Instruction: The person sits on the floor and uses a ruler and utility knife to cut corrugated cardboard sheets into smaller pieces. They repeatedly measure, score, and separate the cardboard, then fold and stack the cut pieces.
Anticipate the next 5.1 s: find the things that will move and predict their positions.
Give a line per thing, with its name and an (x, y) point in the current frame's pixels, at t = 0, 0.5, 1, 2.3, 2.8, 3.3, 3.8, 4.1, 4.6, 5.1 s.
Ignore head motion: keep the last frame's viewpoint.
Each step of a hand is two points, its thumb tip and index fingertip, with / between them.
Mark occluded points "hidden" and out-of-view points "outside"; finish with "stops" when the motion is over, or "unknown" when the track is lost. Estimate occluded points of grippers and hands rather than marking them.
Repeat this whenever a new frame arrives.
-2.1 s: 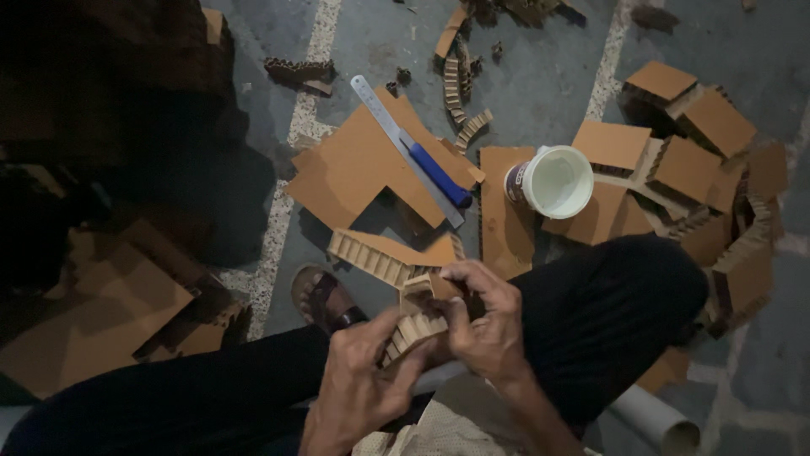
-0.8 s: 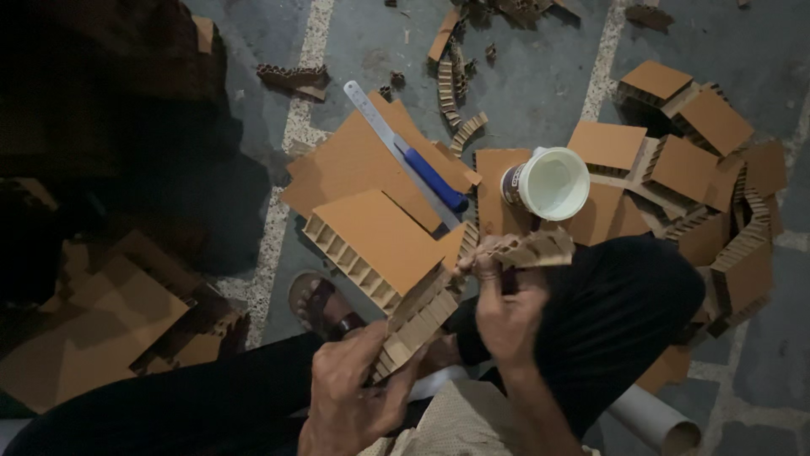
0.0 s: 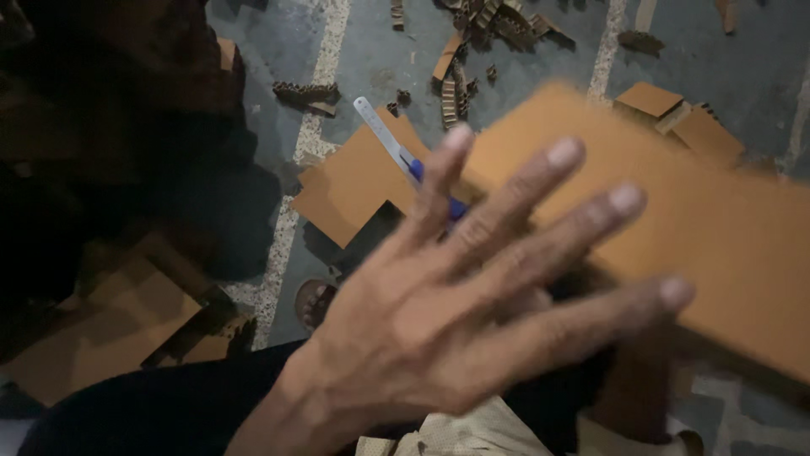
folded honeycomb cardboard piece: (658, 222) (665, 203) stops
L-shaped cardboard sheet: (363, 171) (363, 171) (367, 155) (325, 136) (321, 137) (324, 161) (322, 169) (331, 167) stops
steel ruler: (396, 152) (396, 152) (396, 152) (396, 152) (396, 152) (396, 152) (392, 185) (366, 198) (362, 194) (360, 193)
blue utility knife: (423, 176) (423, 176) (423, 176) (333, 159) (334, 167) (388, 249) (403, 249) (398, 255) (392, 258) (389, 257)
left hand: (540, 286)/(614, 272) (372, 215)/(334, 153) (354, 231)/(327, 162) (350, 230)/(327, 162) (352, 229)/(327, 161) (350, 227)/(323, 159) (376, 229)/(327, 157) (379, 226)/(332, 157) (380, 230)/(341, 159) (380, 231)/(341, 159)
right hand: (629, 216)/(645, 189) (692, 285)/(703, 295) (553, 276)/(565, 263) (369, 193)/(359, 160) (363, 188)/(364, 181) (411, 259)/(401, 234) (410, 258)/(427, 242) (412, 262)/(411, 248) (410, 263)/(405, 247) (408, 264)/(401, 246)

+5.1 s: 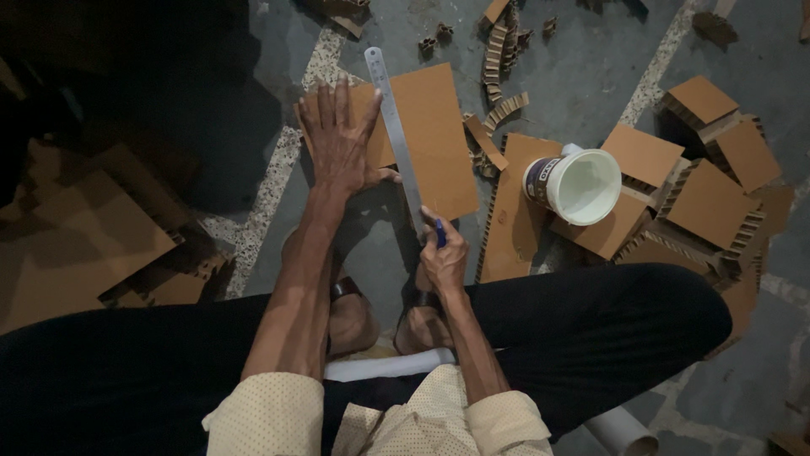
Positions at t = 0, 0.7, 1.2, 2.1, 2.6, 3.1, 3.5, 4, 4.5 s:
L-shaped cardboard sheet: (413, 127) (414, 126) (414, 123) (414, 122) (415, 120) (425, 106) (427, 101) (425, 94) (417, 122)
blue utility knife: (439, 233) (441, 233) (441, 231) (442, 230) (440, 224) (414, 134) (405, 121) (398, 111) (422, 189)
left hand: (405, 187)/(378, 94) (404, 187)/(377, 92) (408, 185)/(376, 87) (407, 186)/(382, 91) (403, 173)/(382, 87) (393, 166)/(381, 94) (390, 161)/(383, 101) (387, 161)/(383, 93) (403, 176)/(381, 91)
right hand: (430, 229)/(427, 208) (431, 230)/(427, 208) (429, 227)/(426, 207) (430, 228)/(427, 207) (433, 225)/(432, 207) (419, 144)/(424, 113) (413, 129)/(408, 99) (400, 112)/(397, 91) (428, 200)/(419, 166)

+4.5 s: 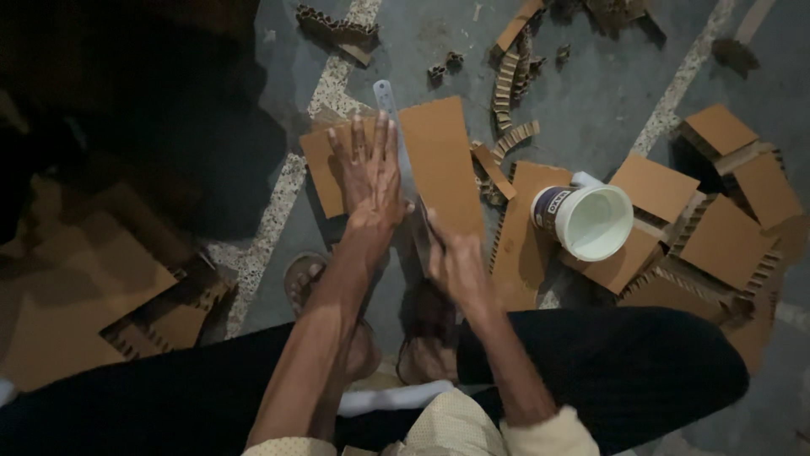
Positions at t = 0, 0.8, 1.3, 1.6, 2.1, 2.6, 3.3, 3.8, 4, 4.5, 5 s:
L-shaped cardboard sheet: (424, 155) (430, 153) (423, 158) (421, 158) (419, 159) (400, 155) (397, 160) (396, 165) (398, 163) (409, 160) (412, 158)
steel ruler: (406, 175) (408, 172) (460, 165) (466, 176) (458, 163) stops
blue utility knife: (430, 228) (447, 266) (484, 260) (481, 288) (458, 228) (431, 159) (421, 146) (417, 146) (421, 168) (441, 244) (449, 273)
left hand: (409, 207)/(389, 123) (413, 205)/(391, 119) (393, 202)/(388, 120) (401, 207)/(386, 124) (390, 198)/(383, 117) (384, 204)/(380, 122) (391, 202)/(381, 124) (386, 204)/(380, 126) stops
right hand: (436, 238)/(428, 206) (438, 273)/(453, 266) (463, 250)/(468, 253) (473, 292)/(485, 265) outside/(325, 393) (430, 166)/(430, 133) (427, 156)/(419, 127) (423, 148)/(416, 129) (425, 178)/(420, 153) (443, 259)/(440, 230) (450, 287)/(447, 259)

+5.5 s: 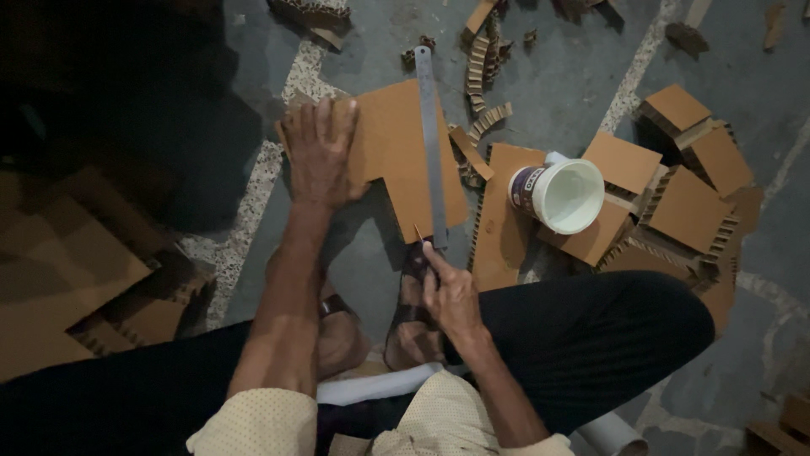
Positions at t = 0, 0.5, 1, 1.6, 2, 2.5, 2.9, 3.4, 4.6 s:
L-shaped cardboard sheet: (387, 142) (388, 142) (389, 140) (375, 142) (364, 146) (362, 147) (364, 139) (383, 130) (388, 126)
blue utility knife: (427, 256) (425, 260) (435, 265) (410, 174) (380, 137) (378, 136) (380, 138) (396, 189) (448, 212)
left hand: (363, 187)/(350, 105) (362, 186)/(351, 105) (367, 177)/(353, 100) (367, 186)/(337, 103) (365, 186)/(339, 102) (358, 184)/(340, 102) (363, 171)/(339, 95) (367, 173)/(338, 96) (422, 237)/(378, 158)
right hand: (432, 273)/(428, 244) (426, 274)/(425, 243) (439, 291)/(440, 278) (407, 187)/(414, 147) (384, 147)/(382, 115) (385, 152)/(380, 119) (385, 149)/(377, 132) (399, 203)/(396, 175) (426, 214)/(434, 206)

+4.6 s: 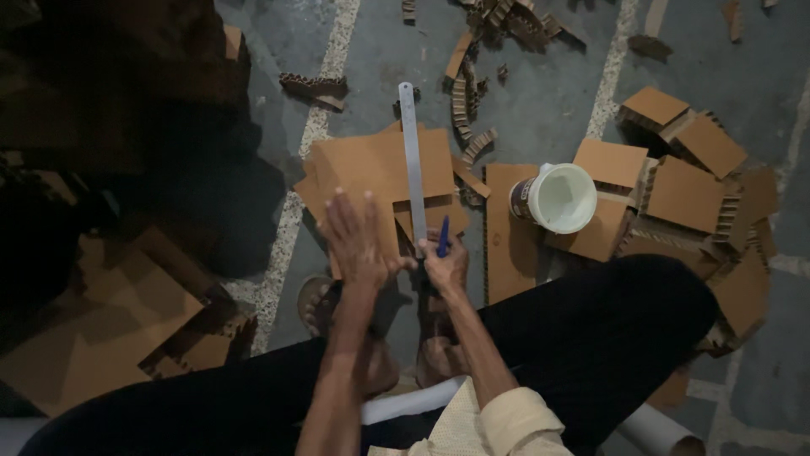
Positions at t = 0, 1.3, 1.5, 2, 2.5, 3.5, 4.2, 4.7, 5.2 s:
L-shaped cardboard sheet: (373, 168) (352, 177) (351, 177) (356, 173) (365, 173) (369, 176) (369, 175) (366, 166) (366, 168)
steel ruler: (414, 171) (400, 145) (399, 147) (402, 156) (400, 160) (385, 169) (384, 166) (388, 176) (389, 183)
blue utility knife: (443, 237) (383, 163) (384, 172) (398, 217) (425, 214) (412, 217) (411, 216) (414, 190) (398, 162)
left hand: (420, 261)/(368, 195) (381, 265)/(368, 212) (382, 257)/(371, 202) (382, 252)/(373, 196) (394, 232)/(371, 190) (394, 212)/(374, 147) (392, 212)/(381, 151) (385, 222)/(380, 157) (385, 212)/(380, 155)
right hand: (423, 240)/(431, 234) (382, 166)/(380, 164) (389, 171)/(383, 161) (403, 218)/(399, 201) (416, 216)/(431, 205) (402, 222)/(408, 224) (400, 221)/(408, 217) (409, 197)/(419, 175) (397, 165)/(398, 143)

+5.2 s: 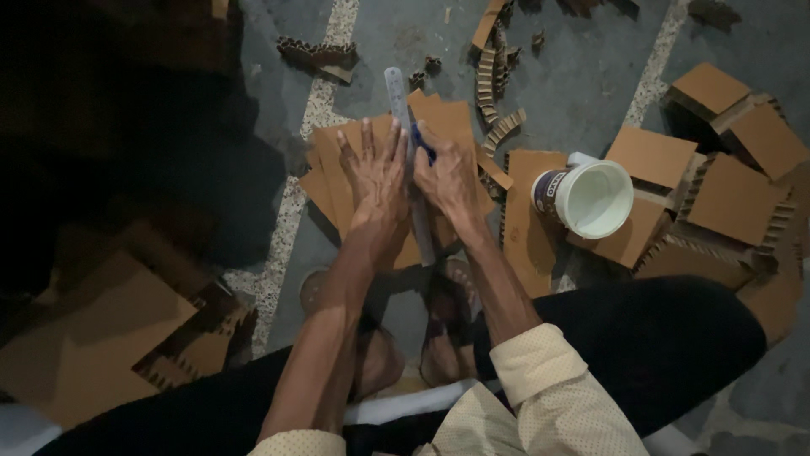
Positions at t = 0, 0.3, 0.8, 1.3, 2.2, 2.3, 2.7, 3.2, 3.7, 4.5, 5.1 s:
steel ruler: (410, 167) (408, 163) (416, 163) (451, 115) (448, 113) (446, 112) (446, 92) (447, 109) (447, 116) (444, 124) (448, 123)
blue utility knife: (423, 144) (424, 150) (449, 224) (474, 175) (422, 147) (422, 147) (421, 134) (426, 176) (429, 196) (425, 207) (424, 220)
left hand: (403, 197)/(401, 131) (404, 193)/(402, 127) (410, 195)/(405, 125) (409, 277)/(399, 174) (406, 277)/(402, 183) (413, 279)/(400, 182) (389, 220)/(403, 175) (414, 268)/(399, 180) (394, 222)/(401, 176) (391, 227)/(397, 174) (408, 252)/(398, 175)
right hand: (422, 148)/(424, 121) (425, 161)/(430, 138) (436, 225)/(448, 212) (458, 184)/(474, 169) (423, 154)/(426, 128) (422, 154)/(425, 130) (425, 143)/(425, 119) (430, 187)/(431, 165) (432, 207)/(432, 180) (427, 212)/(426, 190) (425, 229)/(429, 206)

